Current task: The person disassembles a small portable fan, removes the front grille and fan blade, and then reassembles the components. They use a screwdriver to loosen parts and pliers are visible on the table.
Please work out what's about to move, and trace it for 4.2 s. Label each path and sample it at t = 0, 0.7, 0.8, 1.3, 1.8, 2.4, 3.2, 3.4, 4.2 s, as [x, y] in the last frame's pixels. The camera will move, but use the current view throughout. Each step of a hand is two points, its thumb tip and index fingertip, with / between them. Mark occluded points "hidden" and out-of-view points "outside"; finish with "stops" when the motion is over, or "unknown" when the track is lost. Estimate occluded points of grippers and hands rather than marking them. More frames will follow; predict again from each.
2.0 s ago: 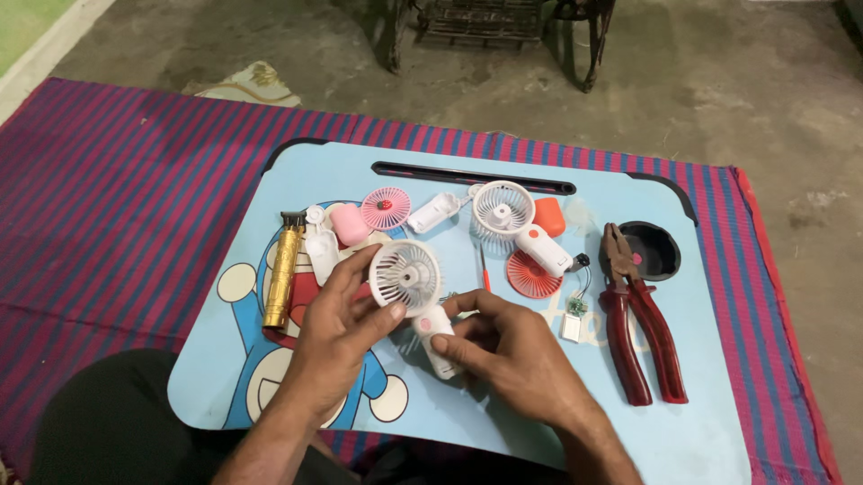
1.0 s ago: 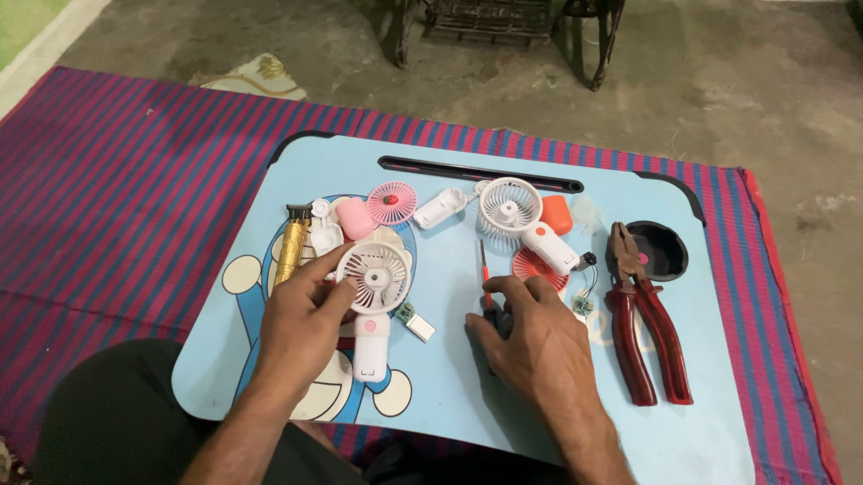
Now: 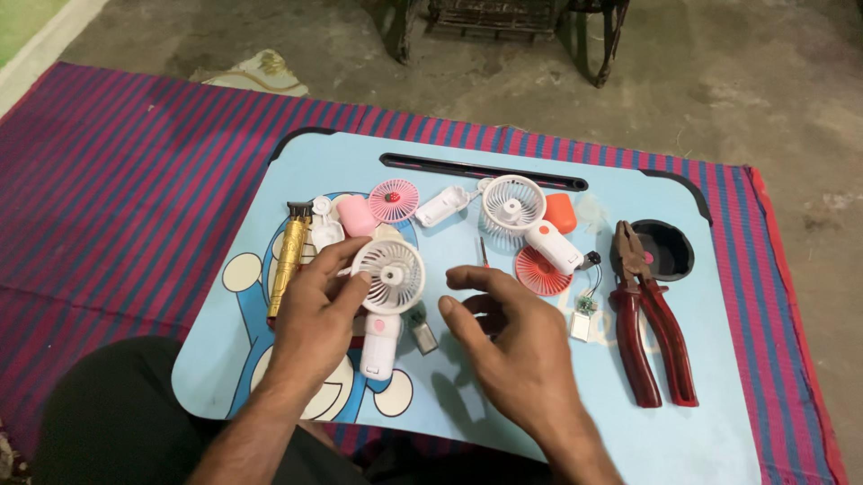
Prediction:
white handheld mini fan with pink button: [384, 299] [405, 293] [409, 293] [425, 285] stops
left hand: [367, 277]/[371, 243] [396, 271]/[395, 237] [402, 277]/[392, 231] [432, 297]/[418, 224] [440, 301]/[428, 227] [441, 302]/[428, 225] [444, 305]/[422, 225] stops
right hand: [446, 307]/[454, 275] [433, 299]/[441, 252] [439, 295]/[447, 250] [446, 279]/[466, 236] [445, 273]/[452, 254] [446, 276]/[454, 262] [451, 283]/[457, 267] [460, 272]/[469, 260] [497, 255]/[488, 252]

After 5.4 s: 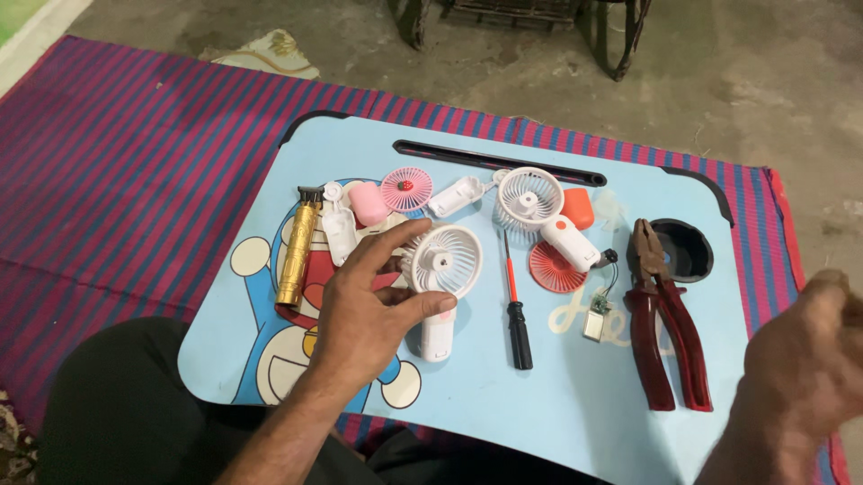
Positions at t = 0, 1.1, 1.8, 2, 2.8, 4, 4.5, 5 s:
left hand: [452, 305]/[427, 224] [446, 305]/[419, 226] [446, 306]/[419, 228] [446, 308]/[419, 231] [450, 311]/[426, 226] [456, 319]/[433, 234] stops
right hand: [825, 304]/[814, 288] [620, 245]/[583, 210] [656, 236]/[682, 217] [692, 241]/[706, 212] [620, 243]/[620, 238] [472, 276]/[479, 261] [455, 283]/[485, 272] [478, 274]/[497, 257]

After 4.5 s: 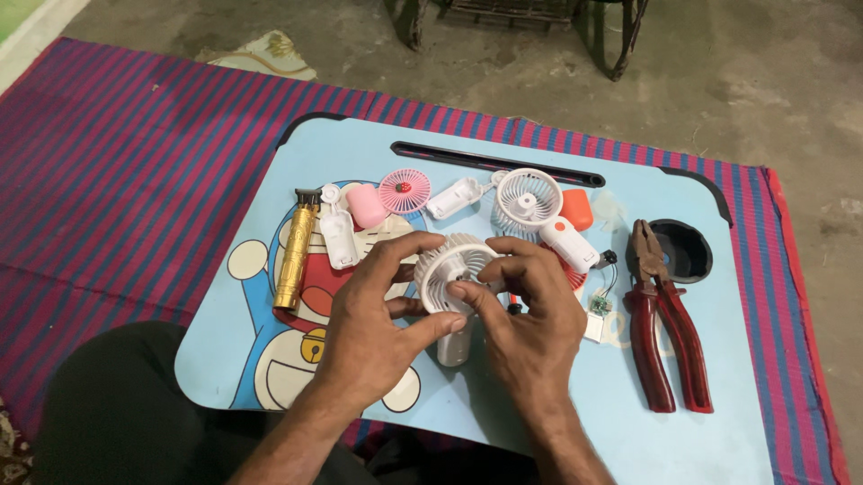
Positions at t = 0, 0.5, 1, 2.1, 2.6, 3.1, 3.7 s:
left hand: [461, 324]/[439, 240] [461, 319]/[435, 236] [440, 279]/[430, 240] [447, 302]/[432, 226] [436, 294]/[428, 225] [434, 295]/[427, 227] [447, 285]/[426, 228]
right hand: [457, 286]/[487, 274] [480, 276]/[499, 260] [464, 282]/[491, 252] [478, 277]/[496, 245] [518, 261]/[500, 253] [477, 278]/[493, 246] [461, 295]/[480, 245]

